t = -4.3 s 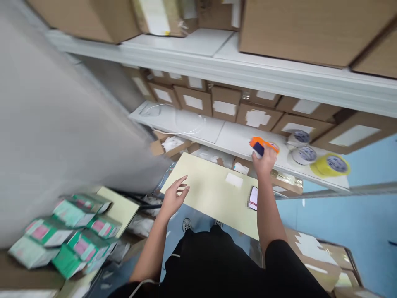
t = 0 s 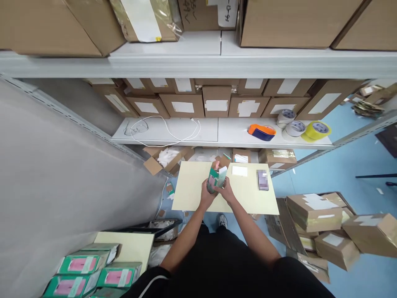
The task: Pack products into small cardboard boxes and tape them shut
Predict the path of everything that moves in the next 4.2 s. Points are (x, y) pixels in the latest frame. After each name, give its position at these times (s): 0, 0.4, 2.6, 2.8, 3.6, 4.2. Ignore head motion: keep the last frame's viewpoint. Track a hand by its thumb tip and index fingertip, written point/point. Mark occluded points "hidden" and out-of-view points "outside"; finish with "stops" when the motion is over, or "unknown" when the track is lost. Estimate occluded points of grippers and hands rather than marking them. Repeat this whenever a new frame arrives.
green and white product box: (216, 177) (206, 176) hidden (201, 178) (199, 182) (199, 182)
pink tumbler: hidden hidden (195, 169) (196, 165) (192, 170) (197, 160)
left hand: (218, 191)/(210, 179) (207, 183)/(203, 172) unknown
right hand: (214, 187)/(220, 177) (206, 185)/(208, 175) (199, 167)/(203, 160) (200, 159)/(202, 151) (193, 182)/(196, 156) (193, 176)/(211, 148)

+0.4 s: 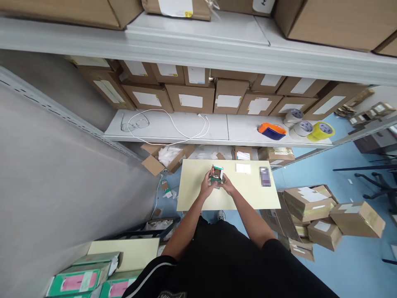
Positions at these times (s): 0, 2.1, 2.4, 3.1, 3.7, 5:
green and white product box: (216, 175) hidden (211, 177) (210, 181) stops
pink tumbler: hidden (210, 169) (216, 165) (217, 171) (220, 160) (213, 162)
right hand: (216, 184)/(217, 173) (214, 167)/(217, 159) (221, 160)/(222, 150) (222, 185)/(219, 157) (218, 178)/(232, 148) (210, 176)/(224, 152)

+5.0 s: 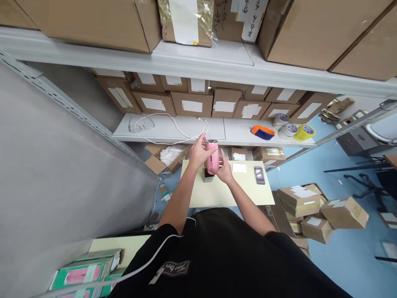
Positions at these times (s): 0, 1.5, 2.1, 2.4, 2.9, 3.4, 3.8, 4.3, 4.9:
green and white product box: (208, 176) (206, 174) (209, 173) (208, 174) (207, 174) (207, 173) (196, 171) stops
pink tumbler: (212, 157) (206, 174) hidden hidden hidden hidden hidden hidden hidden
left hand: (216, 150)/(206, 133) (200, 168)/(203, 168) (207, 174)/(209, 170) (208, 178)/(209, 171) (207, 177)/(209, 171) (207, 176)/(206, 168) (196, 172)/(197, 166) stops
right hand: (210, 170)/(222, 149) (209, 175)/(211, 172) (213, 174)/(212, 172) (212, 174)/(212, 172) (210, 175)/(212, 173) (209, 174)/(210, 173) (199, 170)/(199, 170) (197, 169)/(197, 170) (198, 170)/(198, 173)

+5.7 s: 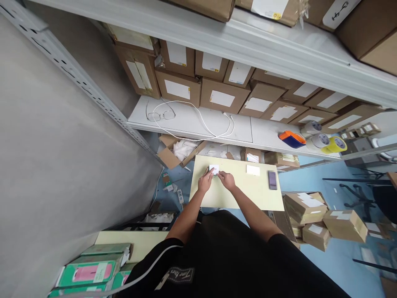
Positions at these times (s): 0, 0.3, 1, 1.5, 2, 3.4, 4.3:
orange and blue tape dispenser: (292, 139) (292, 139) (292, 139) (291, 137) (280, 139) (267, 199) (267, 199)
green and white product box: (213, 171) (214, 171) (204, 163) (209, 164) stops
left hand: (213, 174)/(214, 168) (213, 173)/(212, 167) (205, 162)/(196, 156) (234, 179)/(232, 170) (240, 182)/(238, 176) (235, 219)/(231, 208) outside
right hand: (218, 175)/(217, 174) (216, 173)/(218, 174) (214, 169)/(215, 164) (292, 145)/(296, 136) (281, 145)/(281, 142) (253, 200)/(251, 191) outside

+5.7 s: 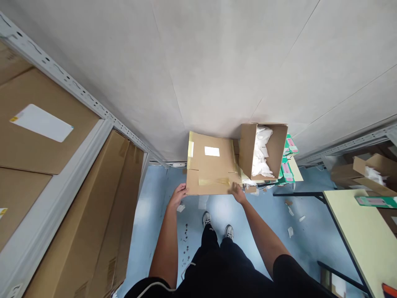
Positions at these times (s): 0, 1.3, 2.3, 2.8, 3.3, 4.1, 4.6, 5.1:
brown cardboard box with white label: (212, 165) outside outside outside outside outside outside outside
left hand: (189, 188)/(188, 186) (305, 278)/(278, 241) outside outside outside outside/(391, 178) outside outside
right hand: (229, 191)/(232, 184) outside/(367, 286) outside outside outside outside outside outside

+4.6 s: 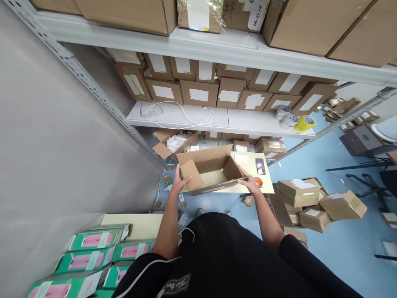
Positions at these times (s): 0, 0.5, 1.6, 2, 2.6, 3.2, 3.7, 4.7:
orange and blue tape dispenser: (258, 182) (258, 182) (258, 182) (259, 182) (261, 181) (277, 176) (241, 177) (240, 180)
brown cardboard box with white label: (211, 170) (213, 173) (210, 170) (207, 170) (224, 176) (232, 177) (233, 179) (245, 177)
left hand: (193, 176)/(181, 162) (193, 171)/(185, 162) (193, 168)/(186, 163) (195, 167)/(187, 164) (213, 172)/(206, 171) (219, 170)/(213, 167) (221, 171)/(213, 166) (249, 171)/(245, 171)

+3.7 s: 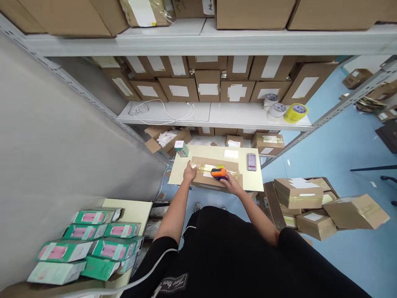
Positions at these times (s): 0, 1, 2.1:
left hand: (198, 166)/(191, 161) (217, 167)/(216, 167) (211, 159)/(205, 166)
right hand: (220, 179)/(219, 174) (221, 183)/(222, 181) (220, 182)/(222, 182)

